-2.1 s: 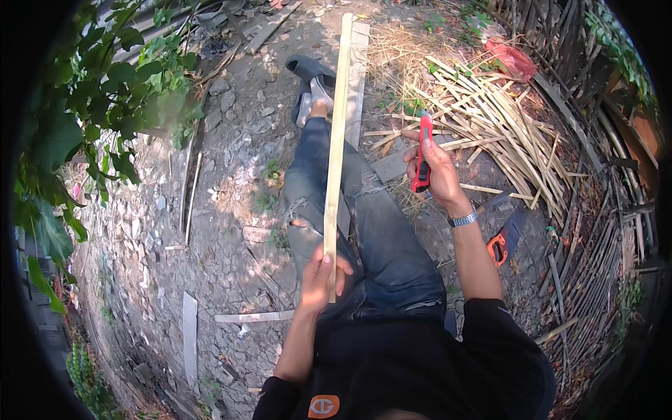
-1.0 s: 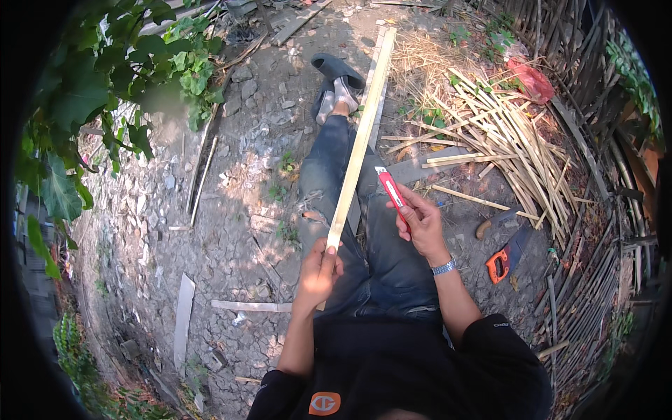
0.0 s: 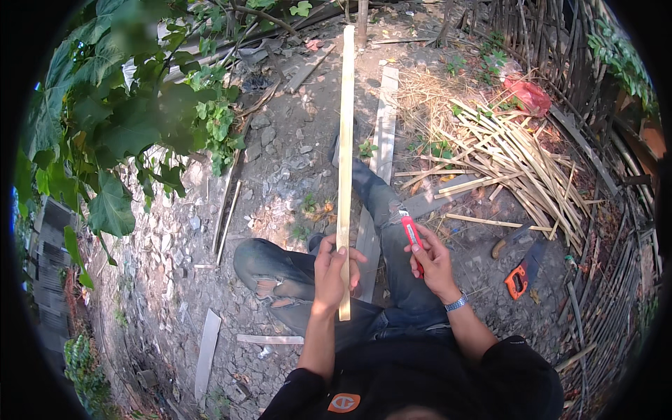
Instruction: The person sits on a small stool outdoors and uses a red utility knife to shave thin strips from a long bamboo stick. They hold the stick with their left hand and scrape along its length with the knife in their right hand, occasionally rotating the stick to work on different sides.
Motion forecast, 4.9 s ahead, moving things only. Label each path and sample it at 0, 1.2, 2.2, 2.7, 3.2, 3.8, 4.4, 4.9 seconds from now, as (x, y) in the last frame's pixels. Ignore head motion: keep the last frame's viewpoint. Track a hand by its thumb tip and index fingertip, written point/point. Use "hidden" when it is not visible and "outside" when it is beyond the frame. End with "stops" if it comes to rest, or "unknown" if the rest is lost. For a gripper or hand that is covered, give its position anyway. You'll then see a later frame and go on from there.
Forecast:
long bamboo stick: (345, 173) (399, 177) (357, 195) (366, 142) (366, 151) (378, 157) (376, 165) (384, 179)
red utility knife: (414, 239) (413, 195) (460, 119) (386, 161) (371, 183) (376, 192) (377, 189) (424, 135)
left hand: (341, 245)/(347, 233) (386, 205)/(401, 213) (326, 258)/(340, 256) (348, 189)/(359, 185) (361, 186)/(369, 196) (370, 197)/(373, 202) (366, 198)/(371, 203) (363, 216)/(369, 220)
right hand: (414, 245)/(414, 227) (411, 196)/(429, 209) (454, 120)/(470, 134) (381, 166)/(404, 173) (369, 185)/(388, 195) (372, 195)/(392, 205) (376, 194)/(395, 195) (419, 134)/(437, 148)

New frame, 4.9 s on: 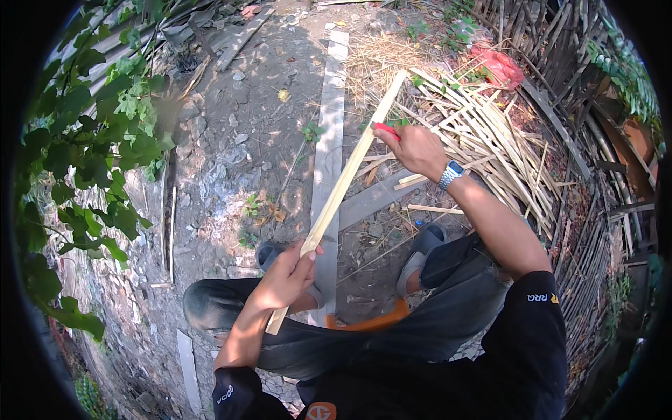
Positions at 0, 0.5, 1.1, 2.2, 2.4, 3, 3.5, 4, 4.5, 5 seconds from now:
long bamboo stick: (335, 201) (353, 215) (360, 210) (328, 188) (321, 188) (335, 214) (357, 222) (352, 216) (359, 221) (375, 211)
red utility knife: (385, 131) (444, 111) (460, 98) (338, 225) (333, 225) (391, 132) (446, 126) (449, 121) (453, 116) (531, 112)
left hand: (313, 256)/(321, 255) (315, 274)/(322, 276) (318, 273)/(326, 277) (317, 230)/(325, 217) (309, 229)/(324, 223) (314, 260)/(317, 243) (322, 273)/(327, 253) (315, 262)/(329, 254) (318, 275)/(327, 259) (296, 288)/(307, 273)
right hand: (380, 133)/(403, 146) (437, 113)/(454, 125) (445, 116)/(455, 106) (332, 232)/(357, 233) (327, 235)/(355, 239) (380, 145)/(403, 152) (439, 125)/(454, 136) (431, 109)/(435, 135) (445, 122)/(461, 129) (506, 109)/(514, 121)

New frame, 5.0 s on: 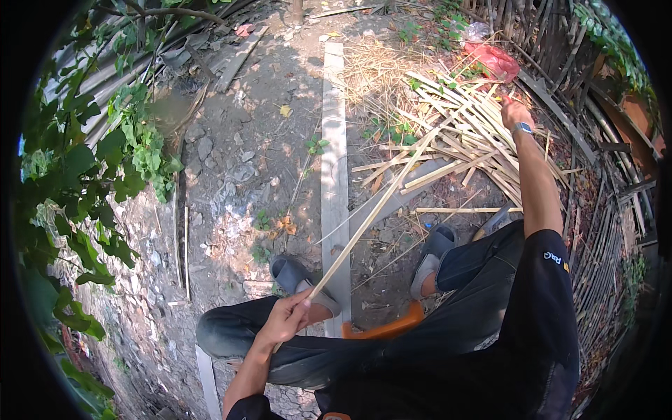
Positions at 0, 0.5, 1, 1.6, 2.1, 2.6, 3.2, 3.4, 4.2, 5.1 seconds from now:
long bamboo stick: (368, 222) (316, 214) (303, 186) (297, 193) (344, 221) (337, 221) (355, 233) (359, 241) (358, 236) (310, 201)
red utility knife: (505, 100) (403, 130) (319, 230) (315, 201) (420, 106) (435, 124) (432, 122) (441, 126) (432, 108) (383, 151)
left hand: (303, 304)/(311, 289) (295, 280)/(307, 267) (303, 242)/(309, 229) (302, 248)/(296, 230) (321, 282)/(319, 258) (312, 290)/(312, 269) (314, 302)/(319, 281) (314, 305)/(321, 285) (318, 301)/(320, 282) (306, 268)/(310, 251)
right hand: (480, 103)/(491, 112) (401, 132)/(422, 149) (318, 242)/(341, 236) (316, 196)/(342, 187) (414, 107)/(432, 115) (435, 141)/(442, 132) (427, 137)/(428, 130) (434, 142)/(434, 137) (426, 124)/(430, 129) (380, 157)/(398, 166)

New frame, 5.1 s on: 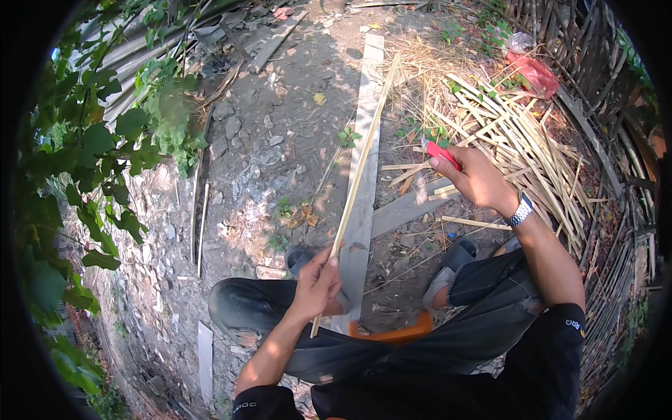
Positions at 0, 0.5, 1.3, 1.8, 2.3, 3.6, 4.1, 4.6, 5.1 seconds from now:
long bamboo stick: (354, 191) (359, 177) (387, 216) (391, 215) (393, 226) (399, 232) (393, 233) (390, 240) (379, 226)
red utility knife: (441, 154) (367, 236) (480, 107) (489, 117) (498, 127) (498, 115) (488, 123) (483, 121) (526, 119)
left hand: (336, 261)/(343, 243) (356, 249)/(345, 221) (353, 282)/(351, 255) (349, 282)/(359, 259) (344, 290)/(355, 270) (349, 295)/(358, 274) (349, 297)/(354, 274) (346, 296)/(352, 277) (339, 292)/(342, 269)
right hand: (438, 160)/(453, 173) (362, 247)/(394, 247) (474, 109)/(491, 118) (486, 106)/(495, 132) (494, 146)/(502, 144) (486, 122)/(491, 129) (480, 130)/(484, 125) (481, 132)/(489, 133) (511, 121)/(522, 137)

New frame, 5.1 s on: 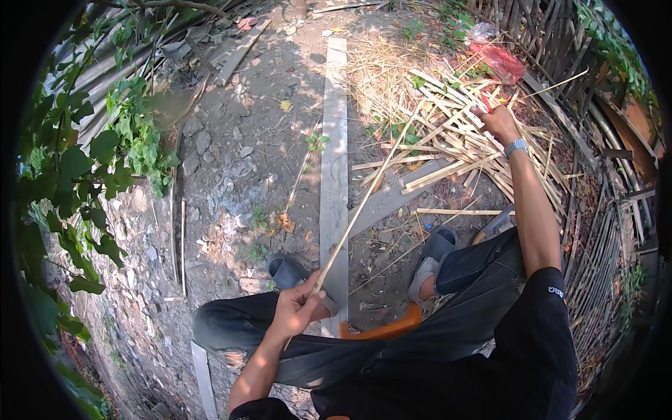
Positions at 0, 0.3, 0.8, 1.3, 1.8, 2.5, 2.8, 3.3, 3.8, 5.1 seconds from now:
long bamboo stick: (351, 225) (347, 205) (329, 201) (333, 201) (353, 226) (319, 208) (338, 208) (369, 231) (351, 242) (331, 269)
red utility knife: (487, 104) (456, 104) (341, 250) (339, 254) (401, 142) (384, 181) (346, 246) (451, 129) (429, 139) (513, 140)
left hand: (321, 294)/(321, 272) (317, 285)/(331, 265) (319, 264)/(329, 253) (320, 268)/(329, 254) (333, 288)/(338, 266) (315, 276)/(311, 253) (328, 275)/(326, 249) (333, 302)/(337, 273) (322, 305)/(325, 278) (299, 321)/(314, 304)
right hand: (472, 108)/(486, 122) (440, 114)/(460, 124) (342, 261)/(357, 249) (339, 263)/(355, 249) (398, 144)/(412, 153) (379, 183)/(397, 186) (343, 254)/(361, 244) (445, 128)/(456, 135) (422, 151)/(437, 154) (505, 150)/(508, 151)

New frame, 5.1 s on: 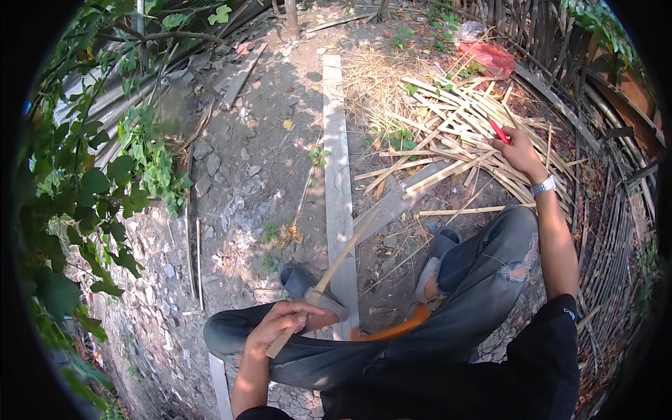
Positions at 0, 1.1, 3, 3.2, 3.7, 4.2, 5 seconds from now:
long bamboo stick: (331, 271) (322, 211) (316, 182) (303, 189) (311, 188) (321, 179) (318, 181)
dark-bladed machete with wooden handle: hidden hidden (390, 232) (391, 219) (388, 223) (389, 229) (400, 196)
left hand: (301, 320)/(317, 305) (306, 209)/(312, 209) (309, 171)/(310, 172) (298, 179)/(300, 178) (308, 176)/(312, 174) (315, 172)/(317, 171) (315, 173)/(318, 173)
right hand: (492, 143)/(497, 144) (472, 278)/(480, 277) (390, 251)/(393, 259) (386, 238)/(386, 249) (389, 240)/(394, 247) (386, 250)/(388, 256) (394, 224)/(385, 236)

